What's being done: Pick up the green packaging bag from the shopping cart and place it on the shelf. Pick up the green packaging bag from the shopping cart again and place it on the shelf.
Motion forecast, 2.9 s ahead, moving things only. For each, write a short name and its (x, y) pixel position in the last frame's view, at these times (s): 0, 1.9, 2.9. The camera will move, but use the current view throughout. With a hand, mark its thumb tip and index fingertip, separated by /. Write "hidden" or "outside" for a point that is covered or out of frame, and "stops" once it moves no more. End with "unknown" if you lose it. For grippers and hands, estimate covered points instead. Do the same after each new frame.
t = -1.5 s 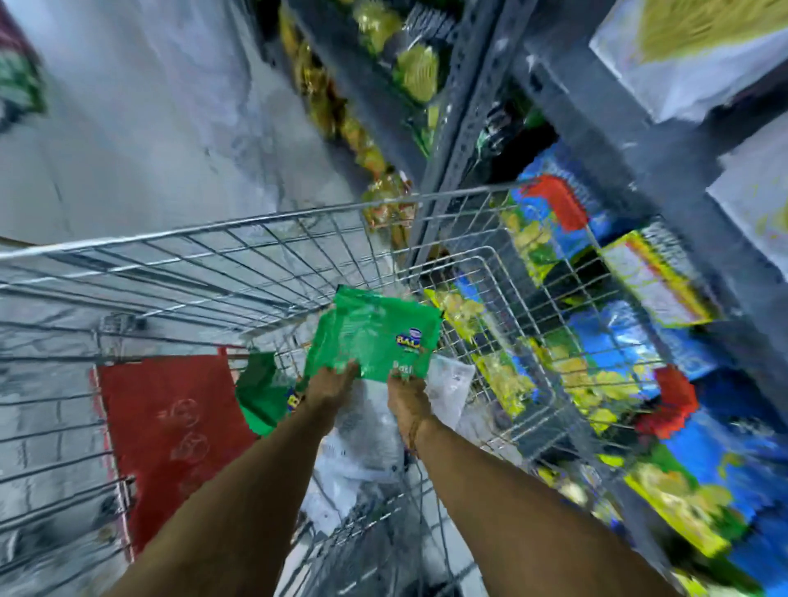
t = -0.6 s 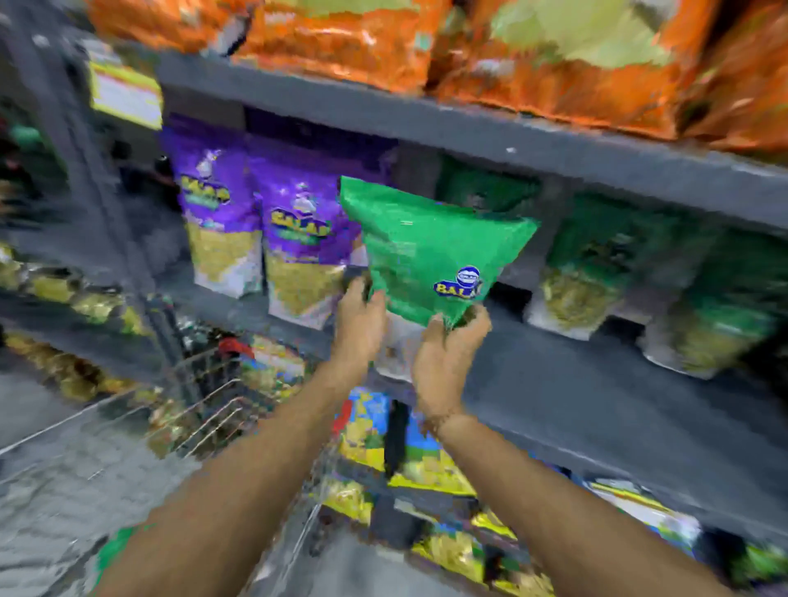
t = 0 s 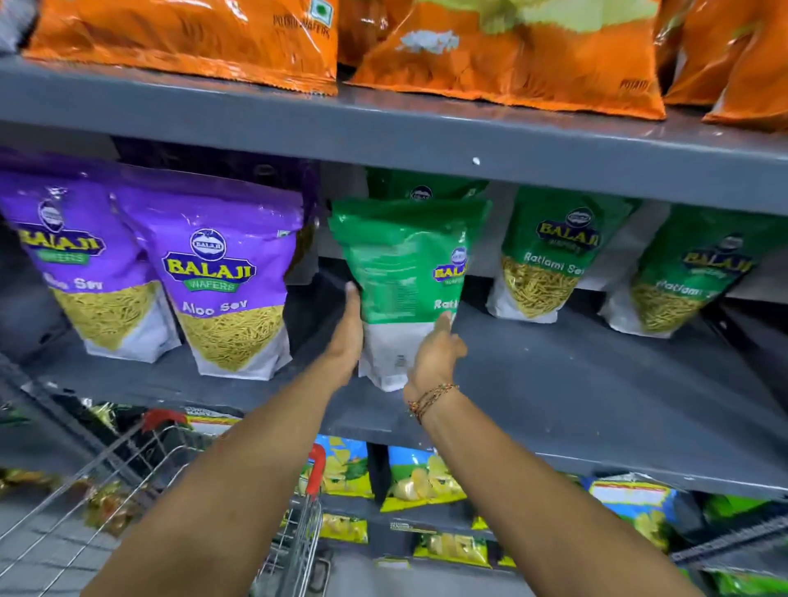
green Balaji snack bag: hidden outside (657, 339)
left hand: (351, 282)/(393, 304) outside (571, 337)/(547, 324)
right hand: (441, 314)/(435, 329) (174, 587)/(167, 585) (665, 376)/(671, 355)

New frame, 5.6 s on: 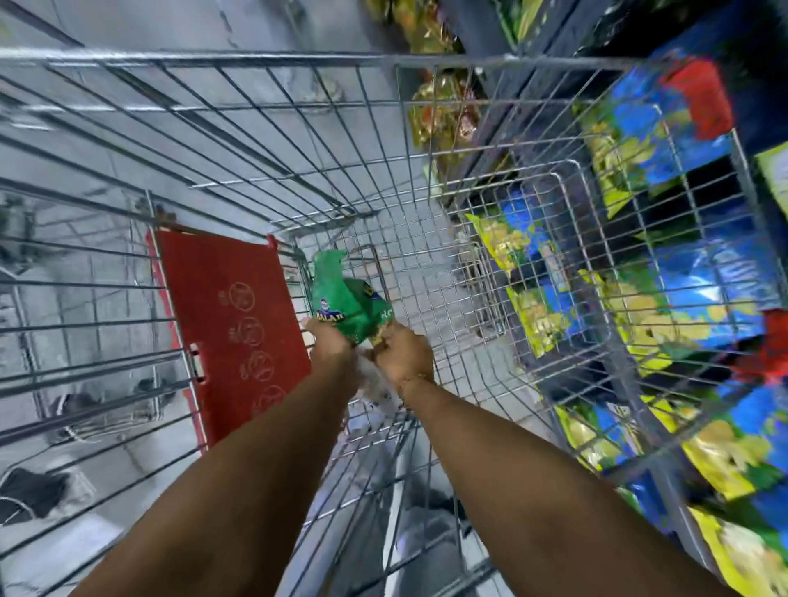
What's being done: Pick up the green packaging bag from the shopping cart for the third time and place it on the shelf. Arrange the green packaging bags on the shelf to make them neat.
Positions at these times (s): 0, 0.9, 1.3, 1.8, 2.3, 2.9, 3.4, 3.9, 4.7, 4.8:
green Balaji snack bag: (352, 322) outside hidden hidden outside hidden outside stops
left hand: (310, 322)/(343, 337) outside unknown
right hand: (382, 350)/(379, 339) outside outside unknown

